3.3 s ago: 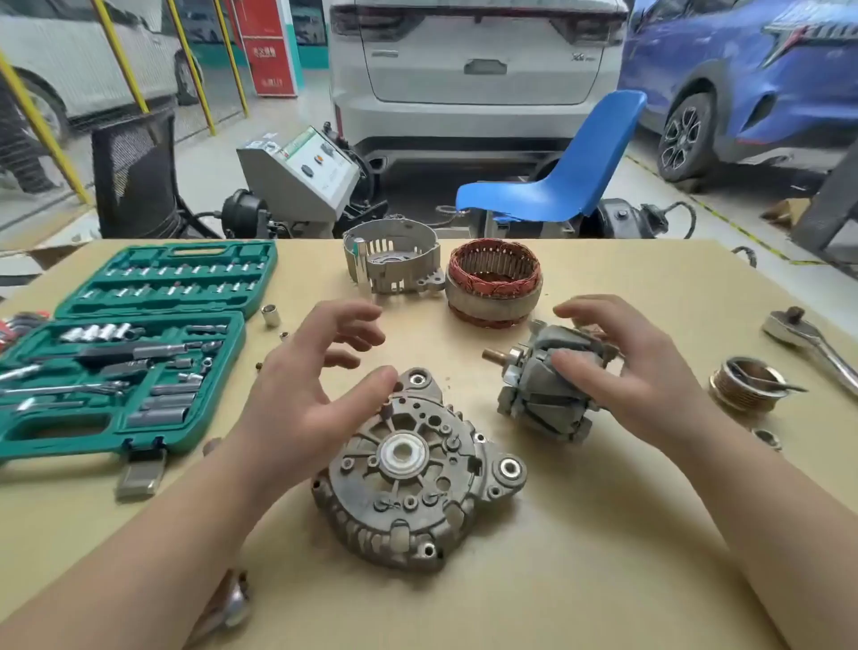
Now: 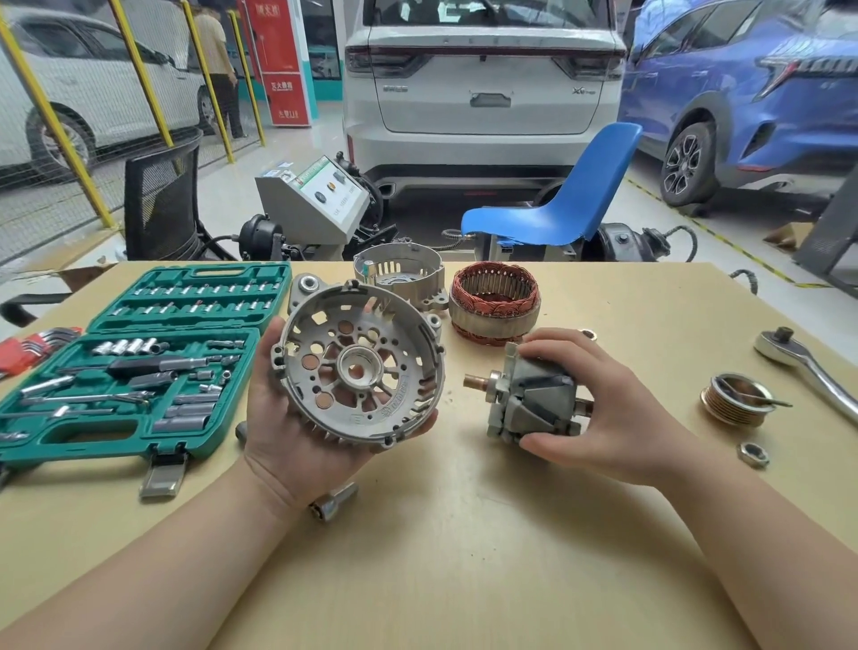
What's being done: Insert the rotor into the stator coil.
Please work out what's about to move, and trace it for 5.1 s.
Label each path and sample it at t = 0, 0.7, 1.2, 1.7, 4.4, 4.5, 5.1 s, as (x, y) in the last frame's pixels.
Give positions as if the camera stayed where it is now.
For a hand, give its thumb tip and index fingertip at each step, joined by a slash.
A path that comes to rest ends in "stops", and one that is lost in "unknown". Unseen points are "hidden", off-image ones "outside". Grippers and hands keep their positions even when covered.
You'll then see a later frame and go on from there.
gray perforated front end cover: hidden hidden (367, 373) (376, 392) (351, 465) stops
gray claw-pole rotor with shaft: (536, 395) (525, 394) (509, 405) stops
copper-wound stator coil ring: (495, 303) (495, 303) (495, 303) (482, 302) (348, 362) (354, 367) (408, 333)
right hand: (528, 439)/(520, 354) (525, 434)/(518, 349) (535, 327)/(531, 294) (481, 326)/(491, 311) (428, 335)/(410, 391) (438, 348)/(433, 374) (422, 353)/(461, 303)

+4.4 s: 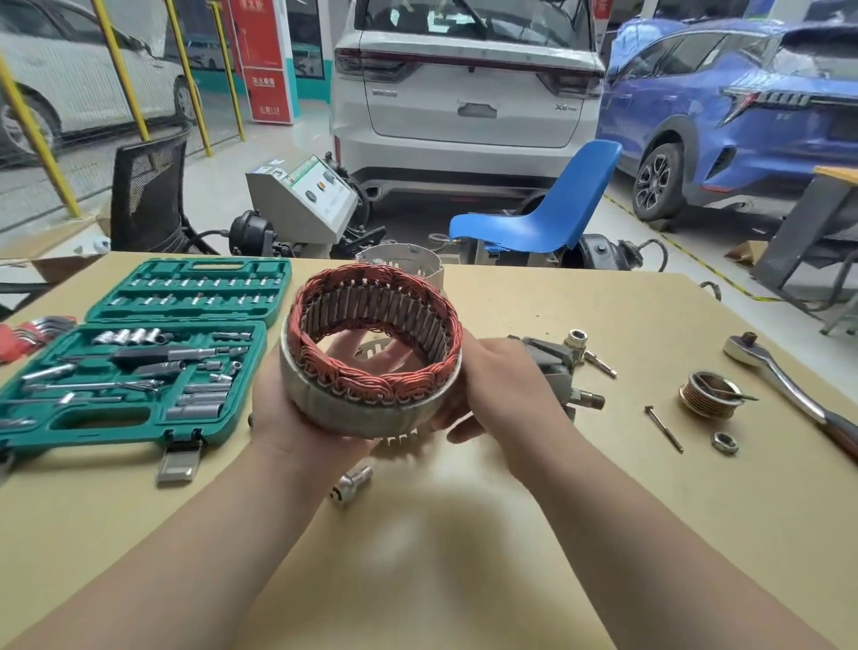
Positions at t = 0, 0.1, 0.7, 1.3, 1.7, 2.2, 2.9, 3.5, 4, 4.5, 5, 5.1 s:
gray claw-pole rotor with shaft: (550, 377) (550, 377) (550, 377) (550, 377) (550, 377) (550, 377) (548, 397) (615, 388) (655, 400) (629, 390) (547, 392) (539, 395)
copper-wound stator coil ring: (373, 351) (378, 356) (438, 323) (433, 333) (424, 346) (394, 351) (400, 360) (443, 374) (454, 390) (449, 389) (430, 393) (434, 395)
left hand: (316, 311)/(383, 311) (316, 305)/(373, 307) (428, 272)/(419, 260) (425, 342)/(383, 265) (402, 341)/(370, 251) (355, 315)/(391, 294) (359, 313)/(398, 295) (426, 326)/(427, 302) (435, 352)/(435, 306) (443, 347)/(436, 314) (419, 345)/(418, 318) (424, 347)/(422, 321)
right hand: (447, 327)/(428, 380) (456, 340)/(449, 365) (461, 339)/(479, 298) (448, 359)/(459, 315) (446, 364)/(461, 319) (569, 351)/(590, 309) (516, 439)/(543, 348) (513, 459)/(550, 339) (506, 467)/(549, 335) (484, 463)/(524, 331) (454, 465)/(496, 331) (457, 476)/(497, 337)

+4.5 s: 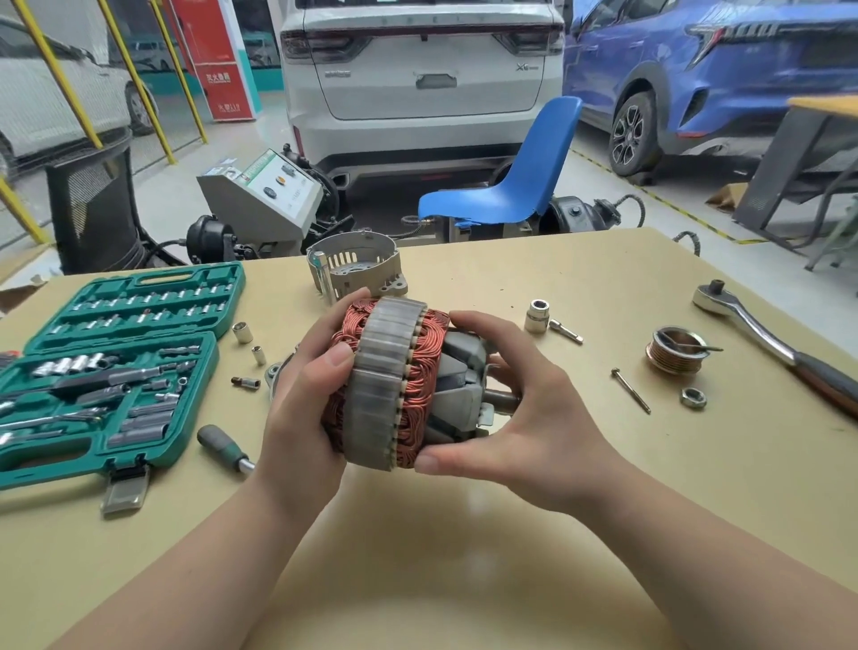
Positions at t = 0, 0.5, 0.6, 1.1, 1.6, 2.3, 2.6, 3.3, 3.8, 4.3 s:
gray claw-pole rotor with shaft: (453, 387) (274, 418) (274, 422) (383, 433) (439, 445) (326, 421) (342, 424) (398, 478) (418, 451) (436, 444)
copper-wound stator coil ring: (386, 383) (367, 389) (373, 391) (401, 404) (417, 413) (422, 422) (433, 427) (459, 436) (454, 428) (464, 425)
left hand: (363, 342)/(370, 305) (341, 342)/(353, 311) (348, 343)/(359, 314) (379, 375)/(389, 317) (403, 394)/(403, 322) (418, 411)/(410, 328) (439, 425)/(432, 332) (480, 461)/(407, 303) (458, 498)/(402, 339) (479, 492)/(419, 338)
right hand: (419, 458)/(447, 314) (385, 465)/(415, 317) (390, 476)/(419, 324) (415, 493)/(450, 334) (426, 498)/(455, 342) (429, 512)/(449, 348) (450, 510)/(459, 351) (469, 516)/(479, 356) (480, 497)/(478, 362) (497, 496)/(487, 360)

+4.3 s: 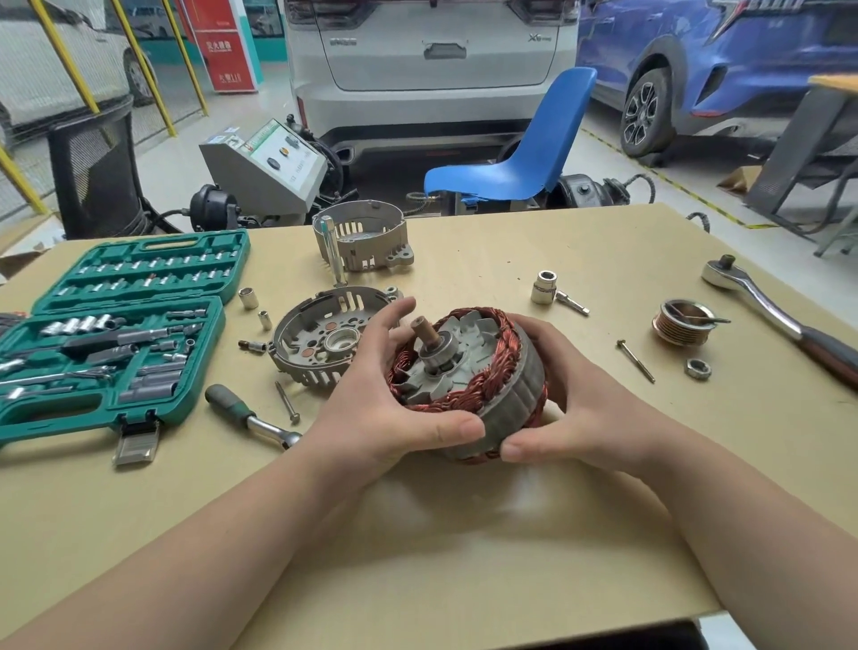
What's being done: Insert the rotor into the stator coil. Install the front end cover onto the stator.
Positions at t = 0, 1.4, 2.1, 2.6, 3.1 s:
gray perforated front end cover: (331, 338) (331, 338) (331, 338) (329, 345) (346, 255)
gray claw-pole rotor with shaft: (452, 365) (506, 363) (490, 352) (510, 369) (516, 369)
copper-wound stator coil ring: (469, 385) (511, 390) (500, 383) (516, 393) (520, 396)
left hand: (484, 446)/(426, 300) (535, 440)/(478, 307) (525, 413)/(448, 301) (533, 439)/(460, 298) (544, 449)/(470, 291)
right hand: (501, 454)/(493, 323) (532, 461)/(539, 327) (370, 280)/(389, 266) (374, 321)/(394, 317) (401, 234)/(397, 222)

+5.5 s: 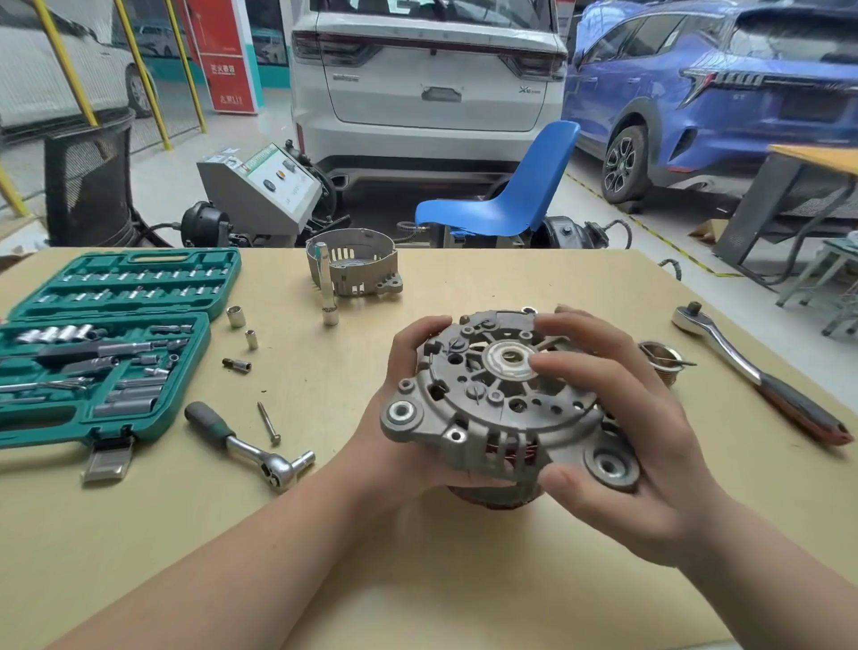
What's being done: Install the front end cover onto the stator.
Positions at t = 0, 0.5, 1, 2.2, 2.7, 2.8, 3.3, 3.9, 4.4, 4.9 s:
gray perforated front end cover: (507, 389) (508, 383) (509, 397) (515, 398) (505, 408) (504, 410) (509, 406) (503, 416) (502, 411) (506, 410)
copper-wound stator coil ring: hidden hidden (511, 494) (516, 494) (464, 471) (470, 482) (461, 466) (454, 460) (462, 467) (493, 498)
right hand: (538, 451)/(529, 368) (550, 424)/(541, 374) (551, 433)/(546, 389) (596, 410)/(571, 383) (507, 493)/(468, 334) (546, 498)/(458, 350) (519, 479)/(471, 328) (545, 519)/(479, 358) (479, 352)/(526, 350) (486, 360)/(538, 345)

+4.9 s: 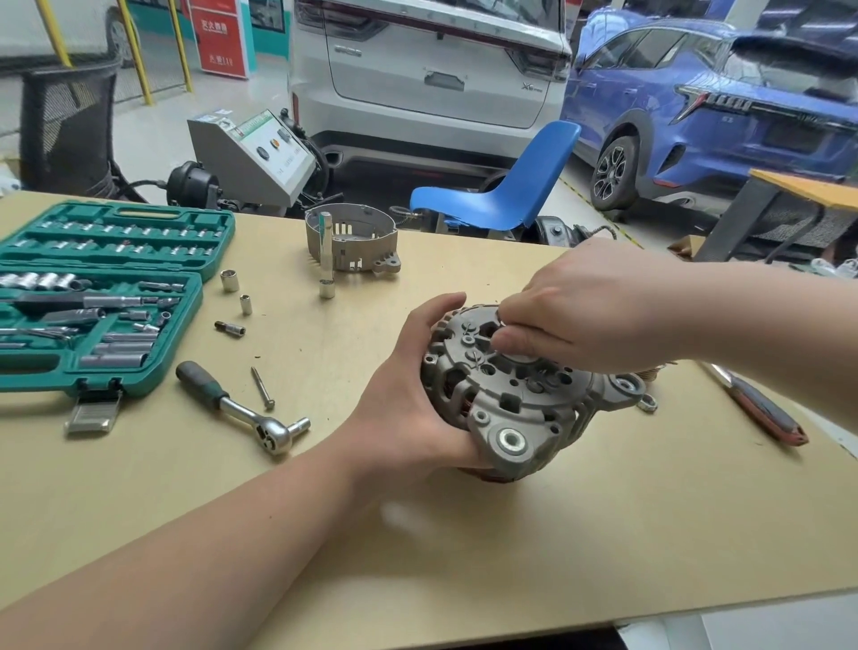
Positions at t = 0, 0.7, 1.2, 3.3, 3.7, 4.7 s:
gray perforated front end cover: (516, 382) (530, 386) (567, 396) (554, 366) (553, 365) (588, 379)
gray claw-pole rotor with shaft: hidden hidden hidden (454, 350) (459, 350) (494, 361)
copper-wound stator coil ring: (489, 469) (476, 441) (500, 428) (494, 359) (492, 356) (505, 365)
left hand: (503, 450)/(467, 302) (488, 489)/(458, 310) (515, 498)/(493, 322) (527, 393)/(486, 310) (571, 385)/(490, 285) (544, 355)/(491, 281)
right hand: (498, 335)/(544, 327) (523, 329)/(562, 342) (575, 335)/(598, 370) unknown

